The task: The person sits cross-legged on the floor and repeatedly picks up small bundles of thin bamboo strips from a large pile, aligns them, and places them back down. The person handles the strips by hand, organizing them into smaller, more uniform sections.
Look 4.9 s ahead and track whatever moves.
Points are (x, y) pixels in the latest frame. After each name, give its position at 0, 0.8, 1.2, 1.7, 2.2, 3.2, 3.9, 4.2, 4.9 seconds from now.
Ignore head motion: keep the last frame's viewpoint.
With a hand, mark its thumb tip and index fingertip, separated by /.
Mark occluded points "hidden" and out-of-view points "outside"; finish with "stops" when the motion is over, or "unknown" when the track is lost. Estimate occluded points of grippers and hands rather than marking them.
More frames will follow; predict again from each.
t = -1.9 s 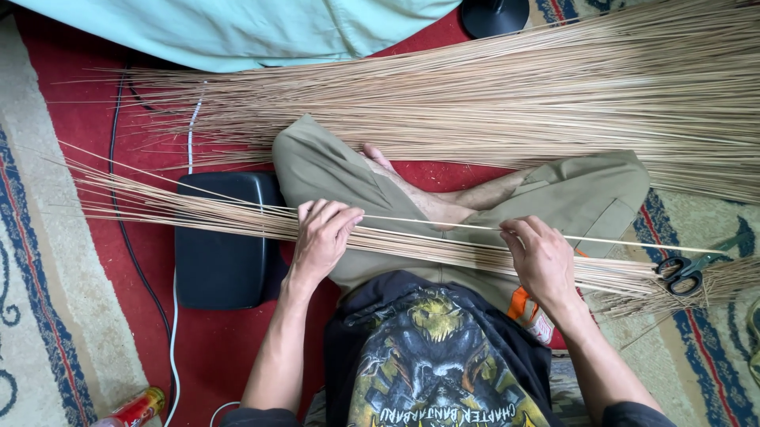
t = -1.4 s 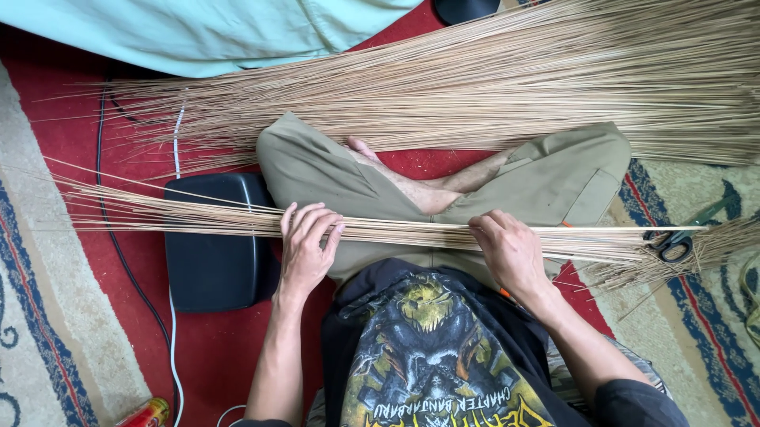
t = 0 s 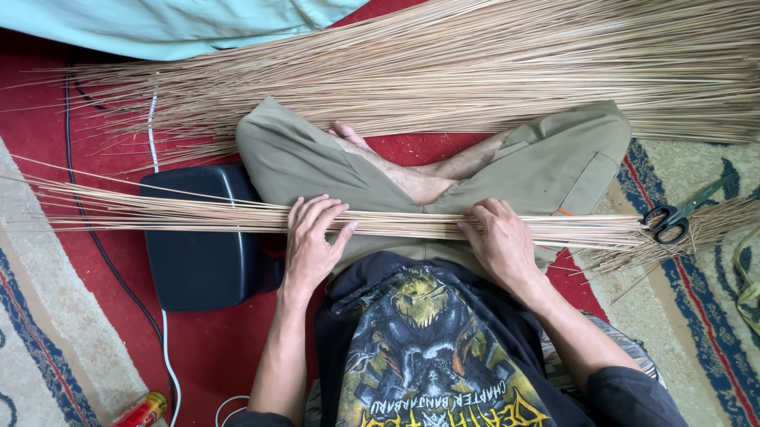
small bundle of bamboo strips: (362, 223) (364, 242) (364, 242) (364, 242) (364, 242) (364, 242) (364, 242) (364, 242) (358, 238)
single thin bamboo strip: hidden hidden hidden hidden hidden (406, 114) (380, 197) (377, 209) (367, 231)
left hand: (357, 225)/(347, 208) (390, 165)/(387, 153) (396, 149)/(398, 139) (395, 153)/(397, 148) (396, 147)/(398, 147) (363, 118)/(366, 117) (392, 199)/(392, 196) (355, 211)/(355, 208) (340, 234)/(339, 232)
right hand: (461, 227)/(467, 217) (481, 174)/(486, 162) (485, 139)/(484, 132) (479, 139)/(479, 137) (480, 136)/(484, 136) (525, 119)/(522, 114) (471, 202)/(469, 198) (487, 217)/(482, 213) (480, 242)/(481, 239)

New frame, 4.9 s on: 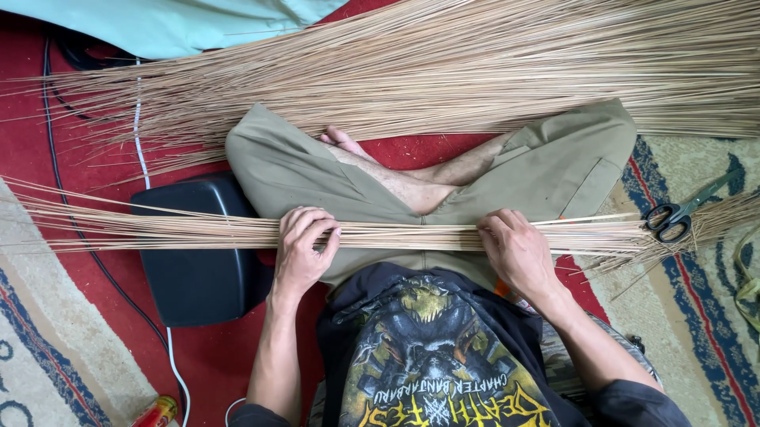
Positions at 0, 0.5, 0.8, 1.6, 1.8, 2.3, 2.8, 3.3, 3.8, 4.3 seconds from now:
small bundle of bamboo strips: (356, 235) (358, 234) (358, 235) (359, 236) (361, 236) (366, 254) stops
left hand: (338, 230)/(337, 228) (354, 239)/(343, 227) (352, 232)/(347, 227) (354, 227)/(354, 221) (361, 224)/(355, 213) (381, 164)/(376, 158) (387, 134)/(388, 123) (383, 133)/(384, 130) (387, 123)/(387, 123) (380, 122)/(384, 120)
right hand: (482, 233)/(483, 230) (478, 235)/(479, 229) (477, 232)/(478, 228) (474, 234)/(475, 227) (474, 229)/(477, 221) (478, 175)/(483, 170) (483, 125)/(484, 122) (482, 125)/(483, 122) (482, 121)/(484, 119) (482, 124)/(490, 114)

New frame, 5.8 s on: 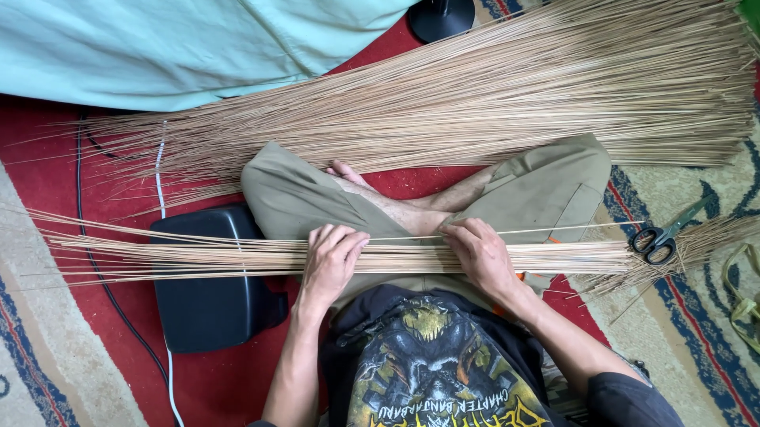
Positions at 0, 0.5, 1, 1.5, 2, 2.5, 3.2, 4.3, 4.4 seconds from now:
left hand: (366, 243)/(368, 240) (356, 250)/(354, 246) (356, 251)/(353, 244) (359, 251)/(358, 249) (367, 270)/(361, 247) (379, 266)/(374, 245) (382, 193)/(376, 184) (388, 175)/(389, 171) (388, 175)/(388, 173)
right hand: (444, 238)/(442, 232) (451, 247)/(452, 244) (445, 254)/(447, 248) (443, 257)/(445, 248) (445, 275)/(439, 247) (459, 268)/(451, 247) (467, 198)/(472, 178) (476, 161)/(477, 157) (477, 159)/(479, 159)

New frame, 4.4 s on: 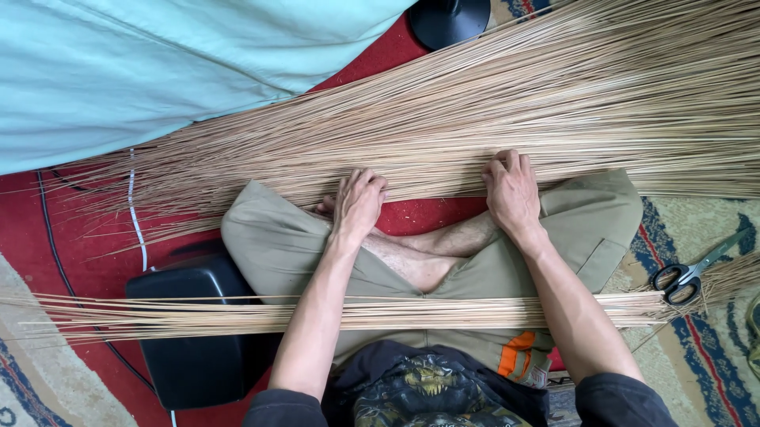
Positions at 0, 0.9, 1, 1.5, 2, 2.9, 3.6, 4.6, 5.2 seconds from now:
small bundle of bamboo strips: (368, 313) (368, 313) (368, 313) (368, 313) (368, 313) (368, 313) (351, 315) stops
single thin bamboo strip: hidden hidden hidden (427, 166) (422, 215) (378, 295) hidden hidden hidden
left hand: (385, 195)/(385, 192) (375, 174)/(381, 167) (371, 171)/(377, 164) (326, 174)/(326, 171) (353, 226)/(349, 215) (342, 301)/(345, 299) (336, 314)/(338, 313) (363, 335)/(362, 317) (365, 331)/(367, 317)
right hand: (485, 177)/(487, 176) (489, 168)/(488, 165) (490, 167)/(489, 164) (530, 162)/(524, 158) (516, 215)/(510, 209) (480, 298)/(475, 292) (469, 308)/(465, 305) (430, 329)/(427, 321) (399, 330)/(399, 324)

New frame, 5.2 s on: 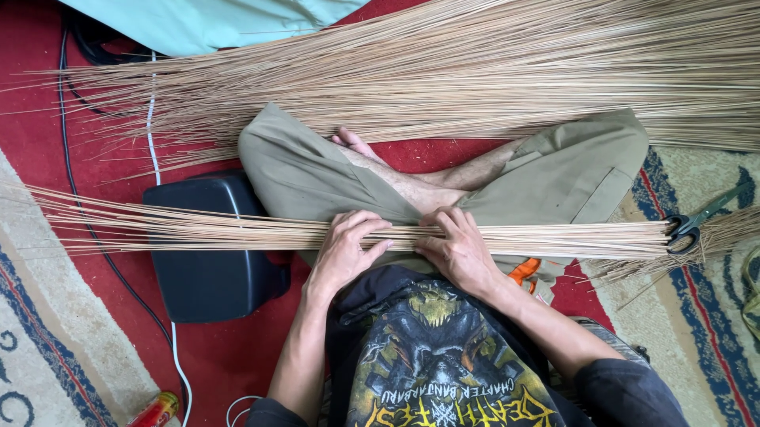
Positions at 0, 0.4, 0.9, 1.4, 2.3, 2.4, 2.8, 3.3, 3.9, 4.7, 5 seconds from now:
small bundle of bamboo strips: (373, 237) (371, 237) (371, 237) (372, 238) (375, 241) (376, 243) (379, 260) stops
left hand: (388, 244)/(391, 229) (388, 242)/(391, 230) (388, 241)/(389, 229) (389, 241)/(390, 230) (392, 241)/(394, 225) (395, 227)/(395, 206) (401, 176)/(403, 158) (400, 156)/(402, 144) (402, 154)/(401, 149) (387, 128)/(389, 126) (359, 134)/(363, 132)
right hand: (419, 250)/(420, 245) (417, 241)/(422, 236) (421, 254)/(416, 243) (415, 244)/(420, 241) (443, 175)/(456, 165) (453, 176)/(456, 164) (462, 169)/(468, 164) (482, 148)/(483, 139) (481, 143)/(485, 141) (502, 130)/(510, 124) (520, 131)/(527, 126)

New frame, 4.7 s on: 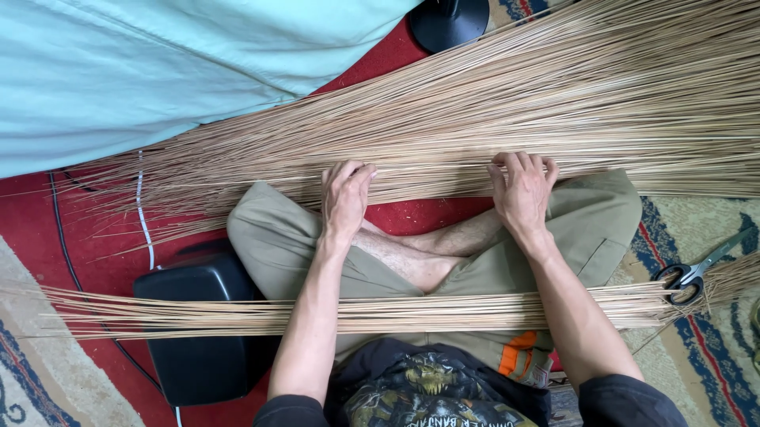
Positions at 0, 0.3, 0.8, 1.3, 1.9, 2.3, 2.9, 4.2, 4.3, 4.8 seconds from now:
single thin bamboo strip: (398, 168) (385, 180) (366, 255) (365, 295) (367, 294) hidden hidden hidden hidden hidden
black-handled scissors: (695, 270) (695, 270) (695, 270) (695, 270) (695, 270) (695, 270) (688, 263) (715, 283) stops
left hand: (371, 174)/(373, 172) (341, 189)/(346, 186) (355, 266)/(353, 252) (368, 306)/(373, 298) (370, 313)/(366, 294) (451, 329)/(453, 300) (530, 342)/(557, 291) (517, 313)/(516, 253) (487, 289)/(483, 237) (388, 197)/(387, 181)
right hand: (489, 169)/(496, 163) (505, 174)/(513, 169) (499, 248)/(505, 241) (465, 289)/(468, 284) (459, 300)/(461, 282) (587, 263)/(602, 256) (667, 243)/(650, 242) (577, 238)/(589, 222) (552, 235)/(564, 217) (492, 189)/(493, 184)

